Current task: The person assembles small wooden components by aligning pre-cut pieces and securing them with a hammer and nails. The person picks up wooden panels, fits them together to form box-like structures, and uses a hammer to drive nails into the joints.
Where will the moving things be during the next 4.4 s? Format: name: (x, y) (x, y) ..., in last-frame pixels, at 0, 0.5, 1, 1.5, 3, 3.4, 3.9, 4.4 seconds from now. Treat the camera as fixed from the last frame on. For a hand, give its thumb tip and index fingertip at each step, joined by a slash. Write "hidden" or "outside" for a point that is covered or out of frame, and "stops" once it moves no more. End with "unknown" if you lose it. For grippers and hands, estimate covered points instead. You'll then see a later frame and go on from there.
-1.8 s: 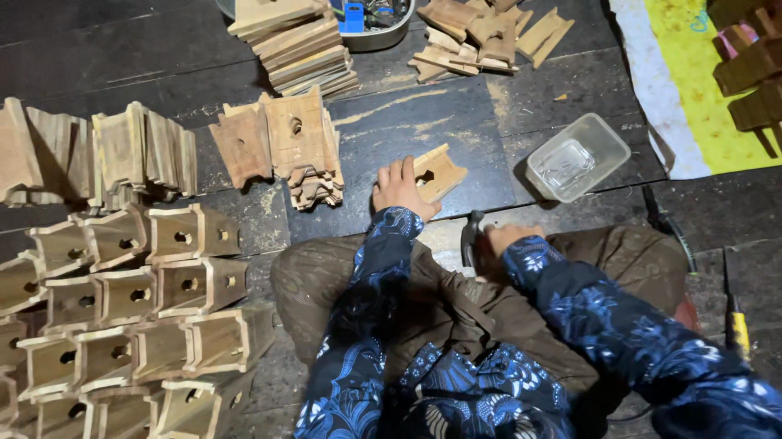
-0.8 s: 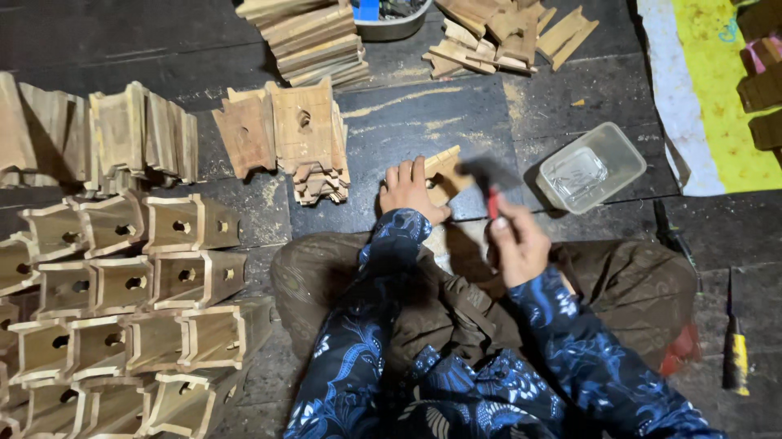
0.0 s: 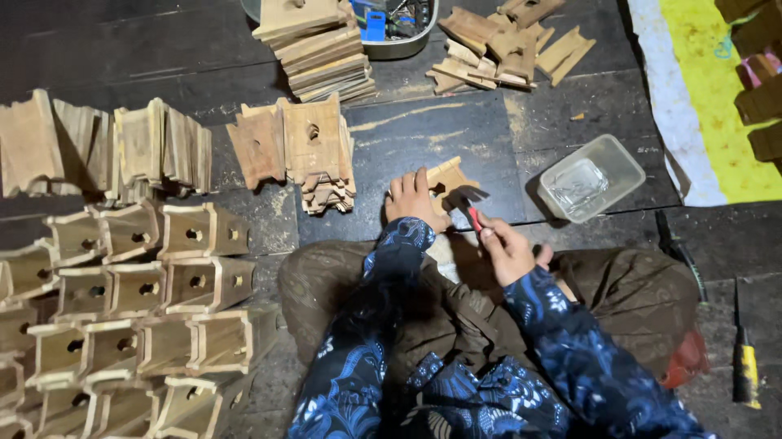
claw hammer with red and black handle: (472, 213) (510, 203) (475, 209) (474, 210) (497, 249) stops
tapered wooden box with keyhole cutout: (445, 184) (445, 187) (447, 183) (440, 184) (434, 195) (450, 198) stops
left hand: (448, 220)/(422, 171) (449, 221)/(422, 171) (448, 218)/(422, 170) (448, 221)/(419, 172) (445, 242)/(418, 198) (444, 242)/(435, 208) stops
right hand: (485, 227)/(475, 214) (516, 231)/(510, 218) (490, 227)/(484, 213) (489, 227)/(479, 215) (565, 186)/(568, 187) (580, 171)/(576, 169) (577, 168)/(579, 166) (573, 156)/(577, 150)

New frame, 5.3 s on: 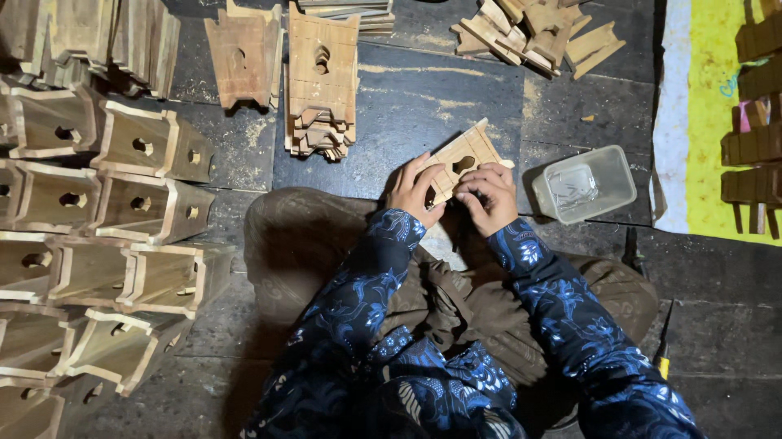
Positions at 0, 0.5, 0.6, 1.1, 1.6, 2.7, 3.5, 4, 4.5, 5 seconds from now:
claw hammer with red and black handle: (477, 233) (477, 233) (477, 233) (477, 233) (477, 233) (475, 226) (480, 201) (499, 205) (474, 208) (470, 205)
tapered wooden box with keyhole cutout: (462, 167) (461, 166) (461, 166) (464, 165) (450, 176) (461, 154) stops
right hand: (457, 192)/(459, 191) (454, 191)/(457, 191) (453, 191)/(455, 191) (449, 191)/(450, 193) (460, 198)/(450, 143) (480, 257)/(485, 222) (482, 223)/(483, 196) (500, 230)/(490, 229) (478, 227)/(479, 208) (474, 222)/(473, 205)

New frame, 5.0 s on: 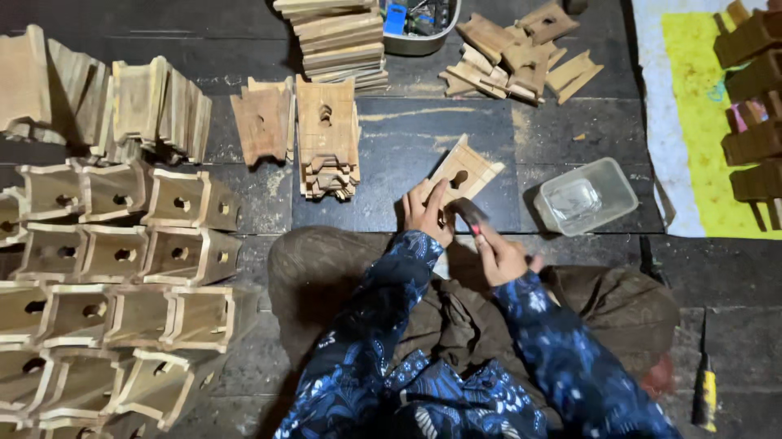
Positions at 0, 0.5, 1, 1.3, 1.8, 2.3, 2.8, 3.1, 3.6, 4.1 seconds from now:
claw hammer with red and black handle: (474, 226) (506, 235) (494, 221) (487, 225) (481, 267) stops
right hand: (479, 241)/(477, 225) (508, 256)/(502, 252) (501, 237)/(497, 216) (493, 242)/(492, 228) (506, 255)/(517, 256) (564, 206)/(569, 205) (586, 189)/(588, 182) (585, 170)/(591, 168) (479, 191)/(476, 177) (478, 194)/(475, 186)

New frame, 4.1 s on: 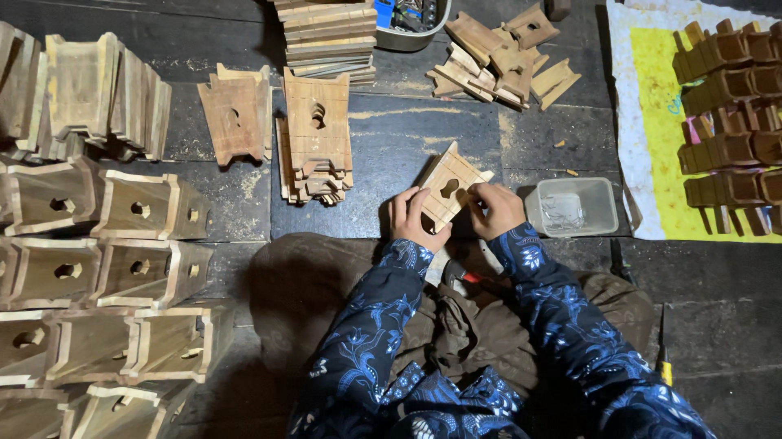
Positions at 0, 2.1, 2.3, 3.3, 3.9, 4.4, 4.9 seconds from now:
claw hammer with red and black handle: (468, 277) (468, 277) (468, 276) (495, 228) (481, 220) (506, 208) (480, 215)
left hand: (449, 226)/(429, 190) (437, 233)/(434, 190) (448, 226)/(450, 190) (454, 211)/(454, 209) (453, 211)/(447, 196) stops
right hand: (472, 203)/(470, 195) (492, 268)/(503, 244) (480, 291)/(490, 264) (494, 246)/(497, 222) (488, 241)/(486, 220) (506, 233)/(502, 217) (489, 239)/(487, 223)

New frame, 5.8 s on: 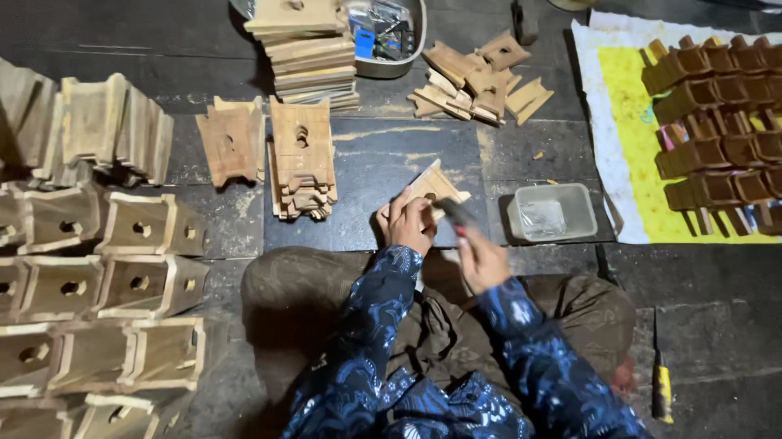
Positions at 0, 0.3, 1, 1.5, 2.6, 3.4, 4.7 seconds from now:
claw hammer with red and black handle: (459, 226) (486, 219) (469, 226) (502, 243) (474, 242) (486, 265) (486, 265)
tapered wooden box with keyhole cutout: (430, 196) (429, 195) (431, 196) (426, 194) (428, 209) outside outside
left hand: (434, 221)/(422, 199) (440, 222)/(425, 202) (438, 222)/(426, 201) (436, 219)/(426, 202) (441, 231)/(407, 172) outside (451, 415)/(449, 406)
right hand: (467, 237)/(463, 237) (486, 241)/(479, 248) (475, 243)/(471, 242) (500, 262)/(492, 256) (476, 257)/(481, 236) outside (453, 405)/(490, 348)

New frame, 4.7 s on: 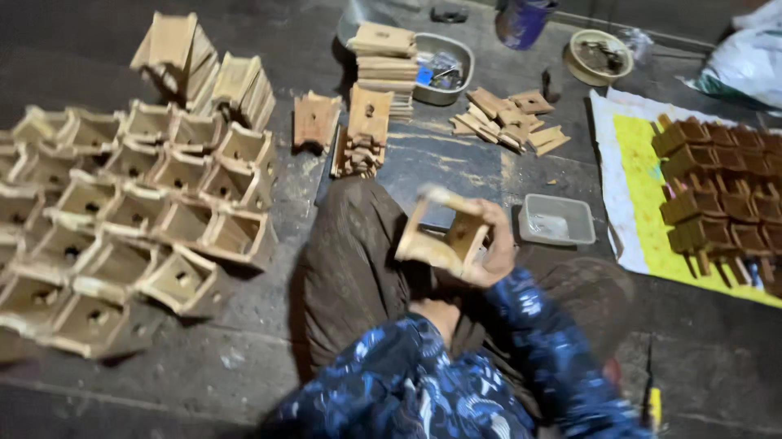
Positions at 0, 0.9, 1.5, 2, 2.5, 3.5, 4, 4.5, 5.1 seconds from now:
tapered wooden box with keyhole cutout: (446, 234) (445, 195) (302, 223) (163, 378) (175, 350) (173, 327) (173, 327) hidden hidden
left hand: (442, 332)/(441, 331) (439, 239)/(424, 194) (328, 253)/(293, 235) (204, 394)/(158, 391) (197, 371)/(172, 365) (365, 186)/(353, 172) (386, 131)/(363, 109) (385, 137)/(372, 120) (386, 138)/(372, 122)
right hand: (445, 267)/(476, 211) (442, 234)/(477, 187) (327, 263)/(344, 188) (356, 223)/(368, 175) (389, 230)/(389, 208) unknown

